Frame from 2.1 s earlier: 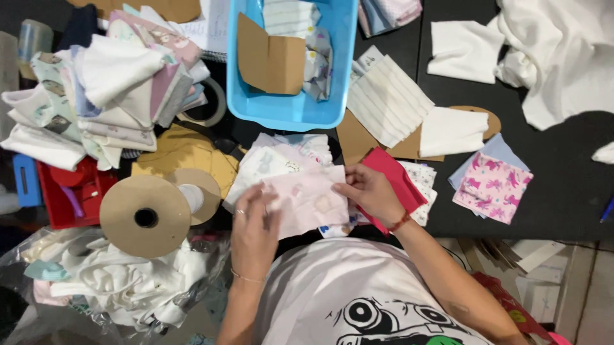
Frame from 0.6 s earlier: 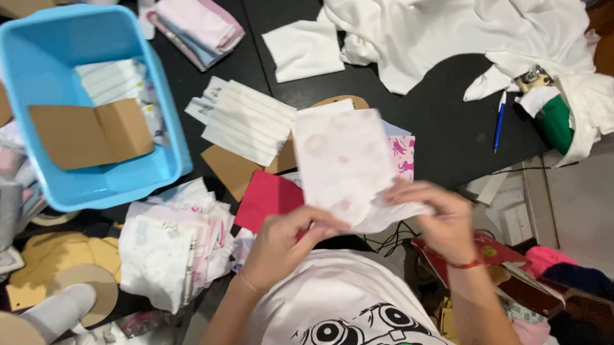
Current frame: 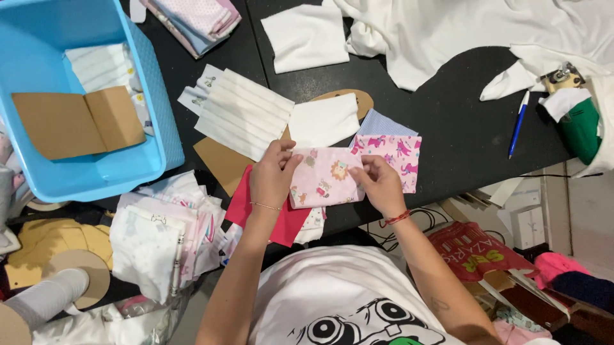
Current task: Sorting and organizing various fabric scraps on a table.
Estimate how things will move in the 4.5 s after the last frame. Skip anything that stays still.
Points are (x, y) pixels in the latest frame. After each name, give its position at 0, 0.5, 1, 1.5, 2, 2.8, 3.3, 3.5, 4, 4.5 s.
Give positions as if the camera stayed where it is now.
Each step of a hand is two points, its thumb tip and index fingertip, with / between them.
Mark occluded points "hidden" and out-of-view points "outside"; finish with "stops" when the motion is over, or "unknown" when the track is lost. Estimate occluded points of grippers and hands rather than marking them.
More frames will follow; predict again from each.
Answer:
stack of assorted fabric scraps: (165, 235) (165, 235) (165, 235) (163, 232) (165, 232) (155, 238) (157, 234) (167, 229) (168, 227) (142, 230)
left hand: (299, 158)/(293, 146) (323, 192)/(327, 169) (195, 245)/(166, 235) (165, 265)/(150, 256) (175, 263)/(148, 254) (141, 268)/(122, 262) (154, 266)/(155, 255) (197, 264)/(169, 258) (103, 258)/(106, 261) (56, 281)/(51, 289)
right hand: (356, 170)/(360, 159) (349, 171)/(363, 163) (302, 189)/(301, 187) (198, 236)/(199, 220) (187, 232)/(191, 226) (133, 249)/(130, 239) (205, 228)/(211, 216) (200, 225)/(208, 218) (209, 217)/(210, 202) (199, 226)/(203, 213)

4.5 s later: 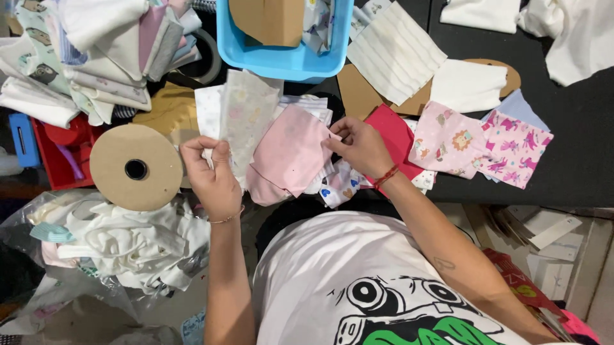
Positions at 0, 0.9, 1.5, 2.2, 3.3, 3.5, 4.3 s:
stack of assorted fabric scraps: (261, 134) (277, 143) (275, 142) (279, 137) stops
left hand: (220, 140)/(213, 146) (284, 167)/(290, 146) (260, 157)/(253, 156) (286, 164)/(284, 157) (310, 178)/(287, 141) (276, 158)/(261, 147) (285, 164)/(287, 158)
right hand: (329, 144)/(333, 134) (320, 171)/(325, 156) (326, 171)/(326, 164) (321, 174)/(327, 177) (295, 150)/(288, 128) (312, 140)/(308, 114) (314, 136)/(316, 138)

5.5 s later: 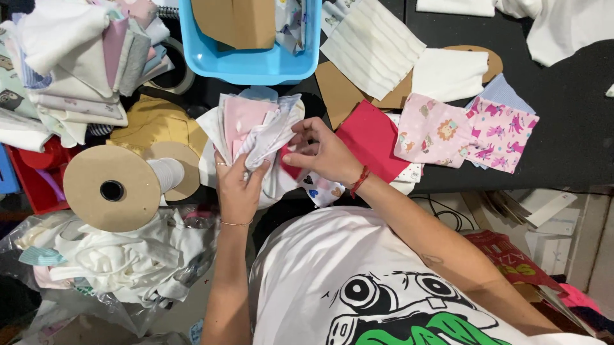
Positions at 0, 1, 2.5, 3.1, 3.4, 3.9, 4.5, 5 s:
stack of assorted fabric scraps: (253, 142) (225, 137) (252, 142) (262, 142) (246, 141) stops
white fabric piece with pink print: hidden (267, 149) (369, 131) (369, 131) (376, 131) (374, 130) (368, 135) (353, 145)
left hand: (267, 163)/(260, 159) (206, 157)/(205, 148) (243, 159)/(237, 160) (284, 182)/(295, 160) (259, 168)/(256, 158) (242, 164)/(247, 160) (266, 169)/(252, 160) (229, 157)/(231, 171)
right hand: (287, 158)/(294, 128) (285, 139)/(285, 132) (402, 123)/(409, 116) (403, 119)/(408, 114) (411, 119)/(416, 113) (407, 119)/(413, 113) (393, 126)/(398, 119) (378, 127)/(388, 106)

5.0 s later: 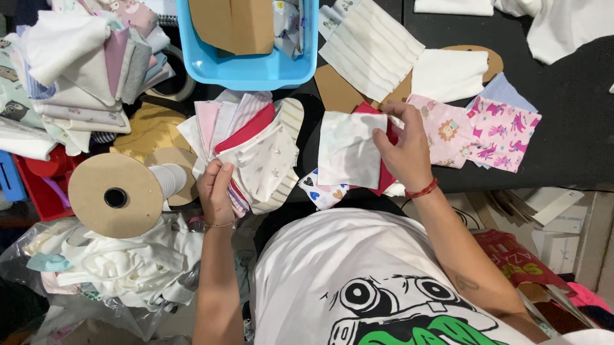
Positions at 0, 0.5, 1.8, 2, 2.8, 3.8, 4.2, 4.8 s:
stack of assorted fabric scraps: (244, 149) (248, 147) (221, 147) (217, 149) (239, 150) (239, 147) (237, 150) (279, 141)
plain light pink fabric piece: hidden hidden (278, 155) (287, 167) (459, 142) (444, 152) (445, 155) (448, 157)
left hand: (227, 164)/(230, 177) (270, 179)/(251, 166) (198, 165)/(188, 170) (189, 172)/(196, 161) (216, 147)/(201, 157) (218, 163)/(208, 163) (217, 164)/(206, 165) (308, 184)/(311, 169)
right hand: (375, 131)/(384, 110) (274, 173)/(287, 154) (295, 164)/(304, 157) (302, 168)/(306, 161) (514, 167)/(518, 149) (459, 157)/(473, 139) (491, 147)/(489, 146) (484, 147)/(481, 144)

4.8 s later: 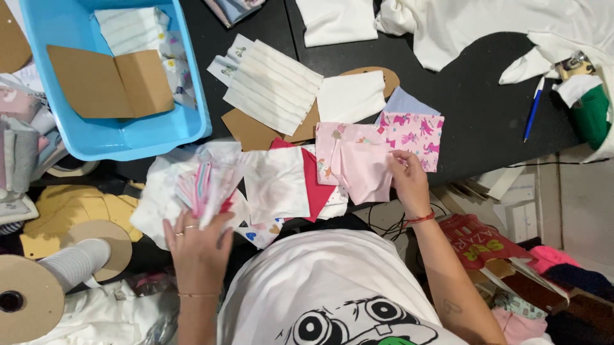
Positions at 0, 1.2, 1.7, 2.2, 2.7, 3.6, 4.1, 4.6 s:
white fabric piece with pink print: (276, 183) (278, 173) (294, 172) (294, 182) (286, 186) (278, 189) (269, 175) (278, 170)
plain light pink fabric piece: (366, 171) (352, 169) (365, 163) stops
pink and teal striped fabric piece: hidden hidden hidden hidden hidden (205, 195) (194, 185) (249, 199)
left hand: (229, 231)/(229, 215) (299, 191)/(293, 188) (270, 198)/(262, 186) (253, 209)/(254, 207) (198, 208)/(196, 210) (144, 229)/(120, 235) (217, 215)/(211, 211) (216, 214)/(219, 207)
right hand: (390, 158)/(390, 155) (361, 162)/(358, 153) (310, 194)/(308, 179) (303, 192)/(307, 186) (289, 205)/(303, 196) (286, 212)/(285, 176) (286, 190)/(284, 150) (296, 224)/(276, 177)

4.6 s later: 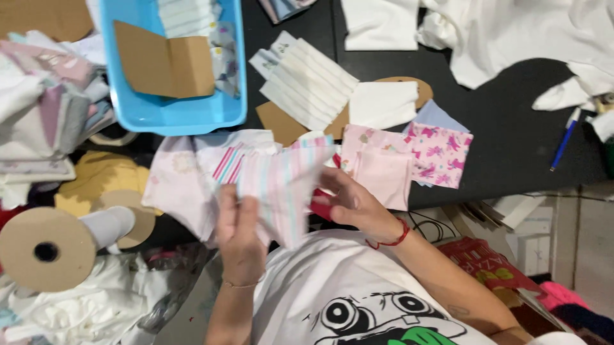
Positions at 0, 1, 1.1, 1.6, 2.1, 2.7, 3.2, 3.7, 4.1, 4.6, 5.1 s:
white fabric piece with pink print: (312, 167) (344, 155) stops
pink and teal striped fabric piece: (283, 190) (379, 174) (377, 173) (381, 186) (374, 173) (375, 172) (384, 185) (504, 132) (396, 176) (396, 175) (453, 148)
left hand: (248, 200)/(252, 193) (399, 198)/(383, 187) (396, 193)/(381, 187) (381, 194)/(378, 191) (379, 197)/(374, 191) (389, 211)/(373, 189) (328, 201)/(333, 175) (446, 131)/(467, 128) (373, 214)/(372, 212) (403, 223)/(416, 203) (427, 148)/(423, 140)
right hand: (326, 219)/(309, 173) (389, 210)/(389, 176) (390, 211)/(391, 175) (397, 200)/(392, 191) (384, 202)/(381, 195) (384, 205)/(392, 198) (437, 183)/(454, 187) (560, 127)/(597, 147) (440, 215)/(448, 224) (435, 204)/(435, 207) (507, 162)/(507, 164)

